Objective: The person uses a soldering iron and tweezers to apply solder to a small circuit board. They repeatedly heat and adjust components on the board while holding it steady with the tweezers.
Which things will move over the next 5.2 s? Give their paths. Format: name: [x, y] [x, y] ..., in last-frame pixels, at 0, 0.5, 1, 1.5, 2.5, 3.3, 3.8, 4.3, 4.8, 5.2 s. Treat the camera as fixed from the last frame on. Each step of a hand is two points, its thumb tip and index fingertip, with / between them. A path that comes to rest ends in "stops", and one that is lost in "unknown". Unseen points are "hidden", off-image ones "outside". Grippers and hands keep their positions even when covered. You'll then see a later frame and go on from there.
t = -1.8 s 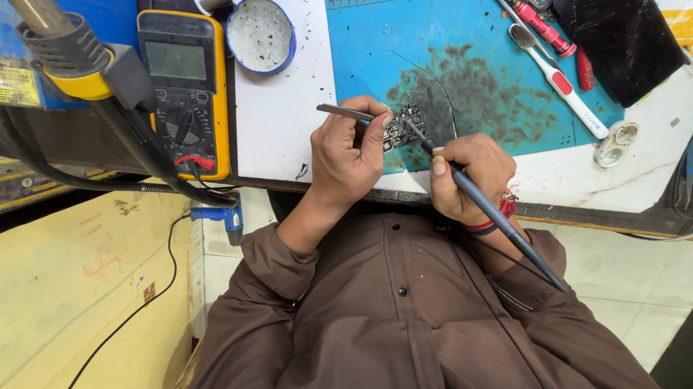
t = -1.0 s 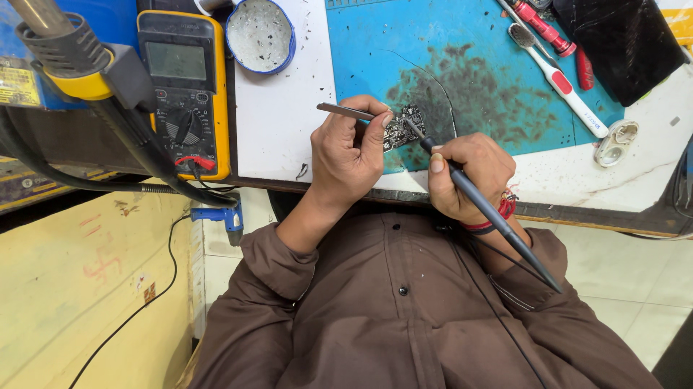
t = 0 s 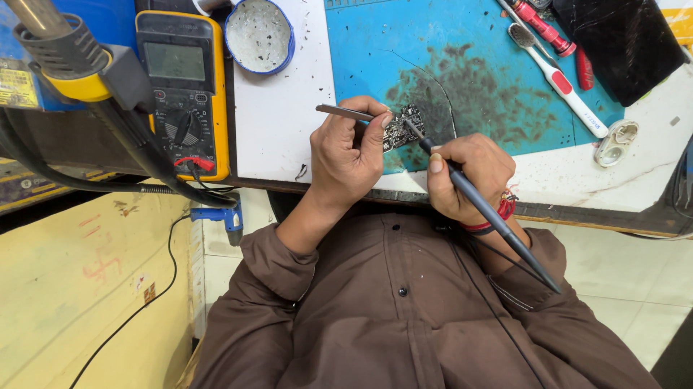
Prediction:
dark blue soldering iron: [481, 203] [481, 203] [481, 203] [473, 191] [490, 197] stops
right hand: [435, 153]/[444, 155] [437, 151]/[444, 153] [437, 150]/[443, 153] [438, 146]/[442, 135] [438, 151]/[443, 149] [431, 150]/[439, 148] stops

